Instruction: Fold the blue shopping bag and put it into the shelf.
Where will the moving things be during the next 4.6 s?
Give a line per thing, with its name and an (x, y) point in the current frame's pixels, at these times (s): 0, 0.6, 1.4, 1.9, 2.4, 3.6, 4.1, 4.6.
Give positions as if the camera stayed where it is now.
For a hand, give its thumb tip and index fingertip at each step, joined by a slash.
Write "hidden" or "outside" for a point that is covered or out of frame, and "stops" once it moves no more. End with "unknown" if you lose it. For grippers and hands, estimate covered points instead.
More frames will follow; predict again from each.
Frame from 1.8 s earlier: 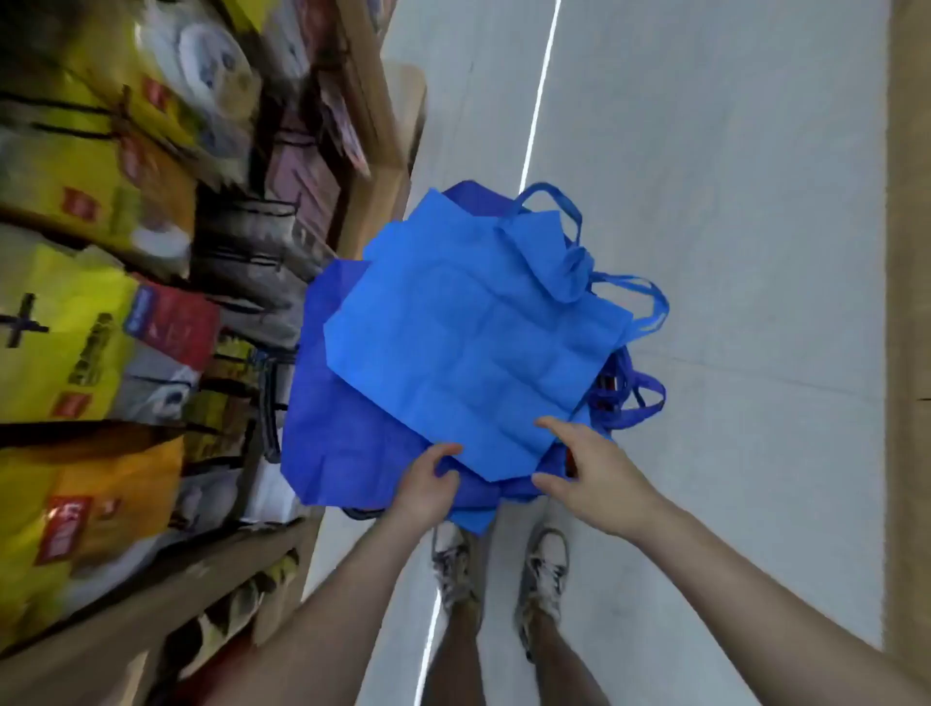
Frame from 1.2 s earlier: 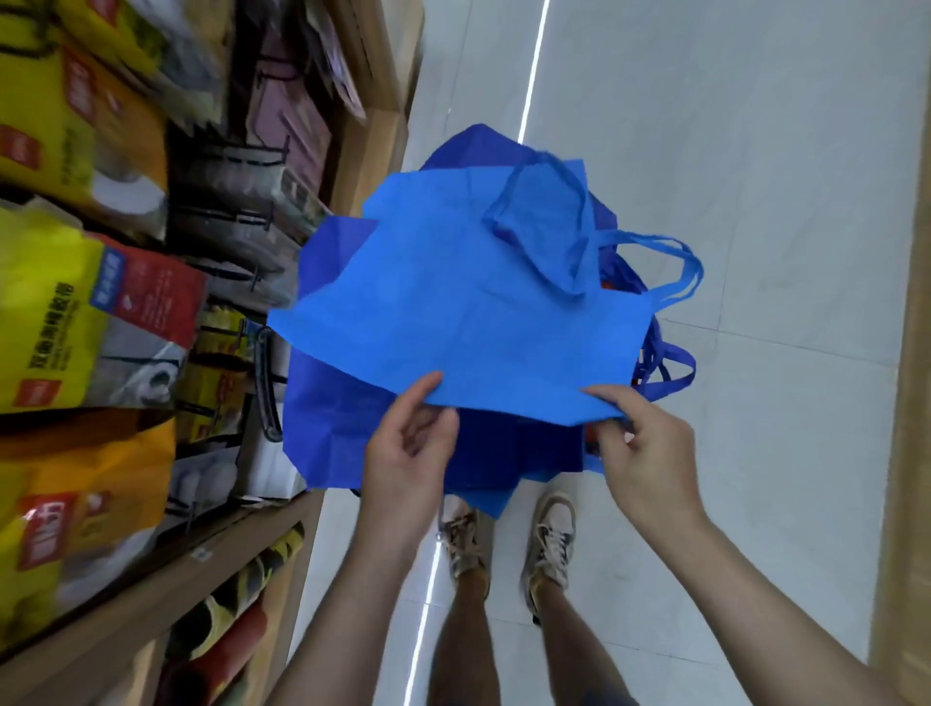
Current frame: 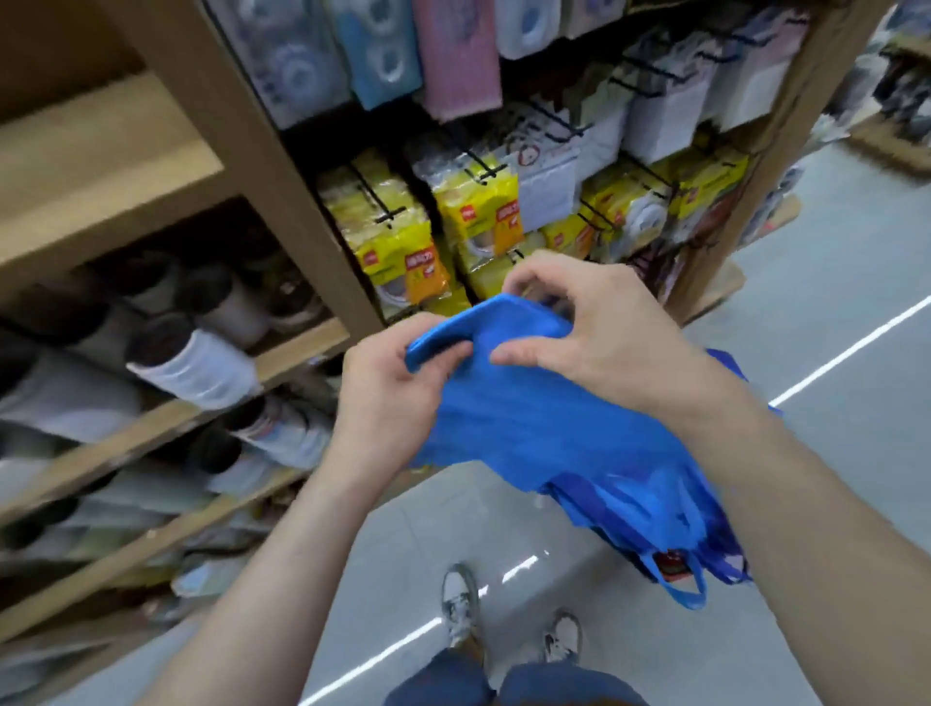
light blue shopping bag: (524, 408) (29, 648) outside outside outside outside outside outside
left hand: (470, 344)/(477, 339) outside outside outside outside outside outside outside
right hand: (483, 353)/(501, 310) outside outside outside outside outside outside outside

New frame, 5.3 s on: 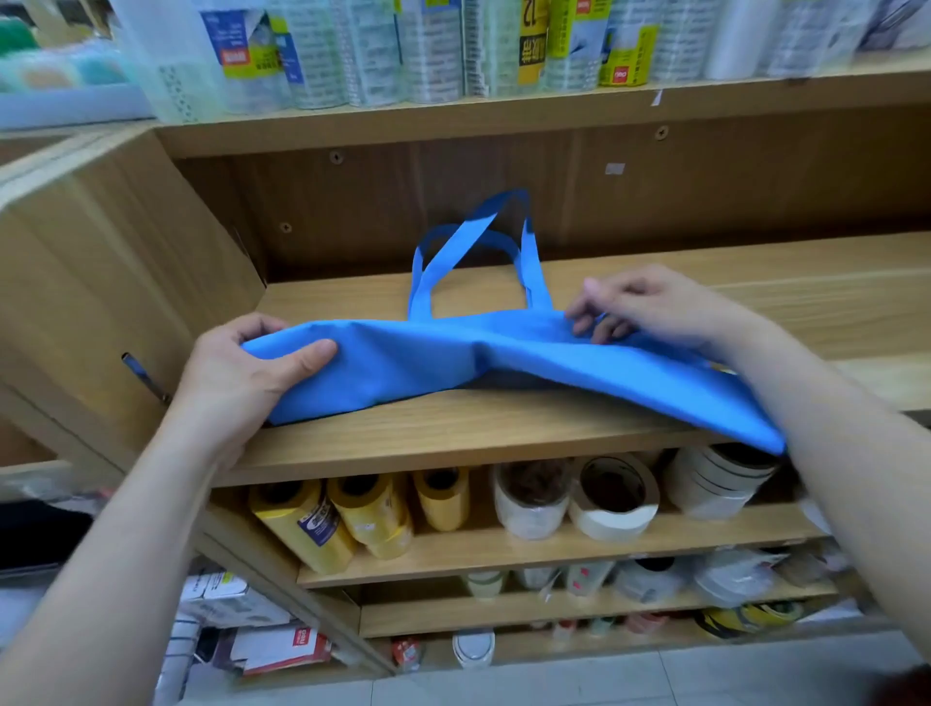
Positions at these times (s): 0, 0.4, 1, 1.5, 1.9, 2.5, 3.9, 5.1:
light blue shopping bag: (495, 354) (510, 339) (512, 366) (513, 384) (518, 449) (523, 376) (531, 344) (540, 355)
left hand: (336, 341)/(304, 343) (343, 319)/(298, 324) (322, 360)/(293, 312) (453, 423)/(431, 357) (464, 440)/(505, 426) (450, 406)/(455, 360) (512, 356)/(476, 333) (557, 391)/(520, 344)
right hand: (574, 286)/(566, 321) (750, 406)/(663, 334) (704, 334)/(708, 292) (618, 344)/(682, 268) (630, 282)/(584, 214) (589, 397)/(565, 427) (543, 252)/(530, 283) (512, 386)/(565, 351)

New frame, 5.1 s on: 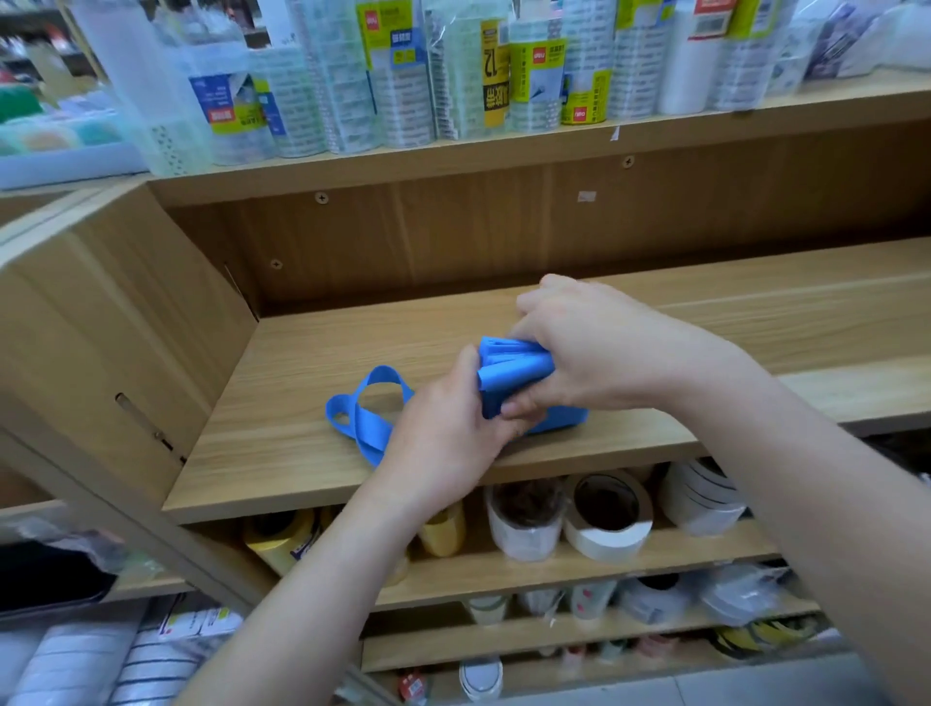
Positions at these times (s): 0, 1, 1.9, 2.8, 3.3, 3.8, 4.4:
light blue shopping bag: (516, 378) (581, 370) (593, 411) (604, 387) (542, 312) (530, 338) (561, 359)
left hand: (535, 413)/(499, 369) (420, 496)/(398, 485) (391, 331)/(412, 281) (415, 214)/(493, 201) (418, 190)/(534, 181) (469, 292)/(458, 293) (511, 378)/(500, 347)
right hand: (490, 410)/(538, 374) (558, 379)/(608, 343) (532, 377)/(506, 386) (607, 396)/(558, 224) (562, 329)/(544, 283) (557, 352)/(560, 314) (576, 353)/(575, 296)

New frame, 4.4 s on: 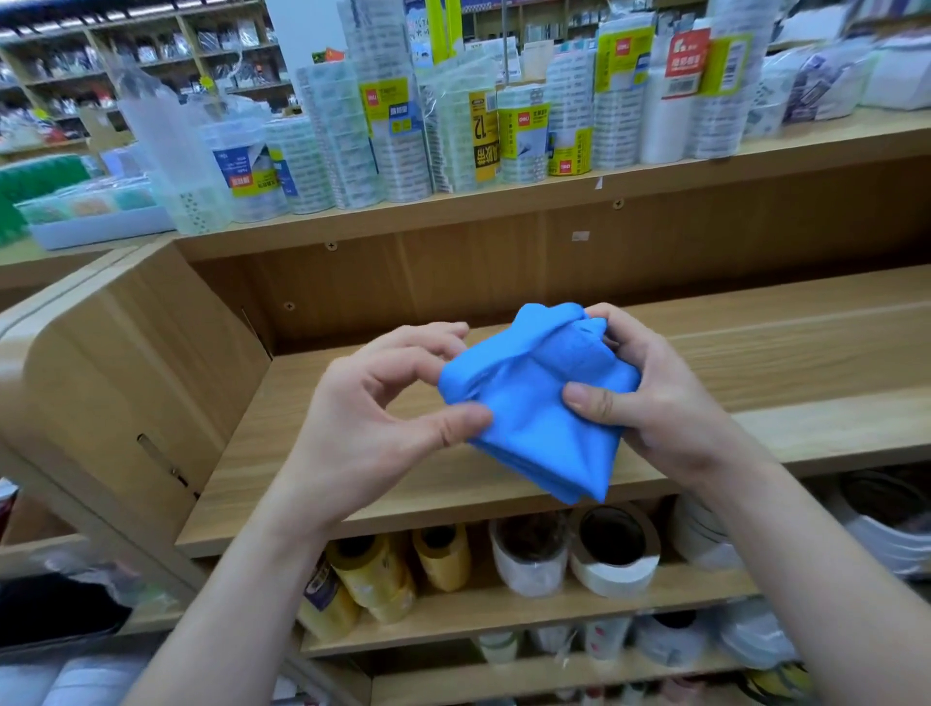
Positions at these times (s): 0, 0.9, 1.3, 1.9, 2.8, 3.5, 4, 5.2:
light blue shopping bag: (541, 400) (514, 407) (528, 392) (528, 391) (565, 358) (540, 390) (544, 385) (819, 420)
left hand: (492, 421)/(483, 391) (442, 345)/(452, 353) (456, 377)/(488, 373) (518, 416)/(480, 400) (515, 388)/(510, 377) (541, 392)/(528, 356) (567, 397)/(526, 345) (760, 392)/(783, 382)
right hand: (558, 393)/(556, 339) (531, 414)/(512, 369) (534, 394)/(539, 331) (538, 369)/(545, 333) (532, 361)/(597, 316) (560, 359)/(580, 318) (577, 338)/(563, 355) (873, 393)/(840, 374)

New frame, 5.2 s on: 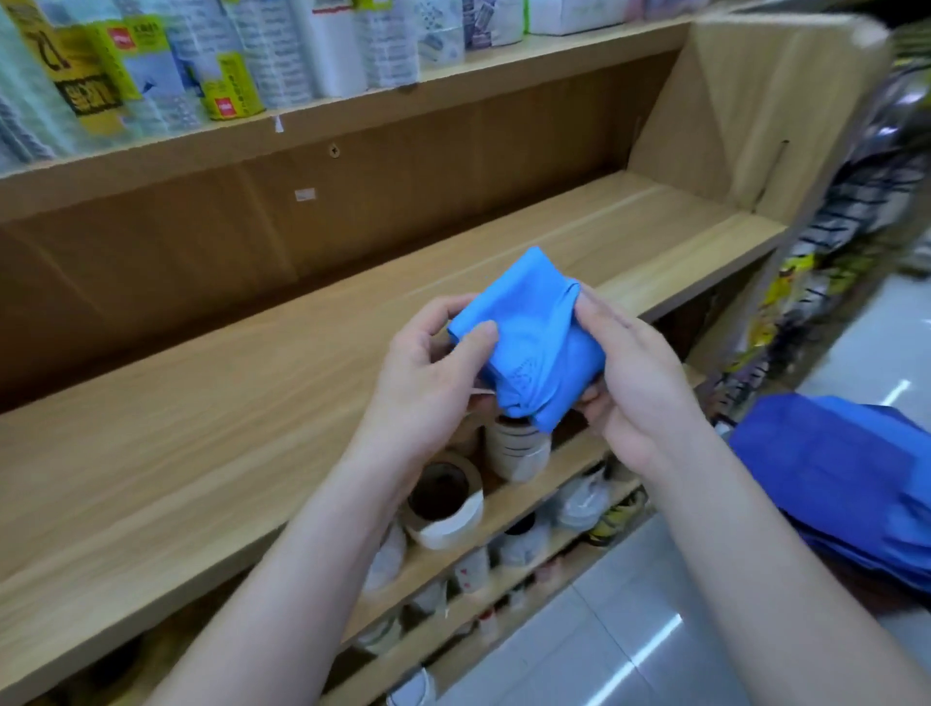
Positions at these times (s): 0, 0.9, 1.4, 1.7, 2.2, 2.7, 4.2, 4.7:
light blue shopping bag: (528, 338) (609, 192) (607, 178) (617, 172) (588, 175) stops
dark blue shopping bag: (822, 469) (822, 469) (822, 469) (822, 469) (822, 469) (822, 469) outside outside
left hand: (487, 324)/(502, 308) (606, 170)/(595, 171) (630, 183)/(618, 151) (638, 187)/(628, 152) (883, 305)/(875, 312) (883, 475)/(892, 488) outside (892, 393)/(853, 357)
right hand: (572, 296)/(551, 285) (780, 210)/(776, 184) (800, 192)/(826, 175) (801, 210)/(821, 181) (896, 346)/(892, 326) outside outside outside

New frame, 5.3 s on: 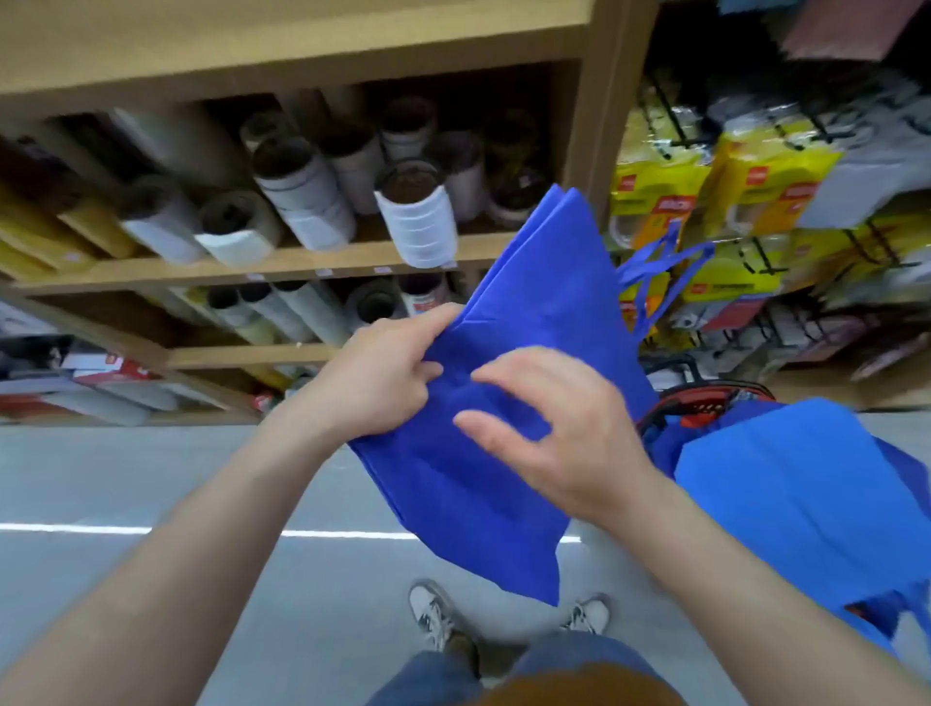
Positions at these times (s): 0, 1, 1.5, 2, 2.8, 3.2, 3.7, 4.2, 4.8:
dark blue shopping bag: (502, 400) outside (98, 94) (138, 54) outside (54, 40) (13, 39) (39, 49) (44, 63)
left hand: (436, 361)/(481, 313) outside outside outside outside outside outside outside outside
right hand: (460, 406)/(482, 378) outside outside outside outside (82, 22)/outside (19, 110)/(39, 37) outside outside/(51, 41)

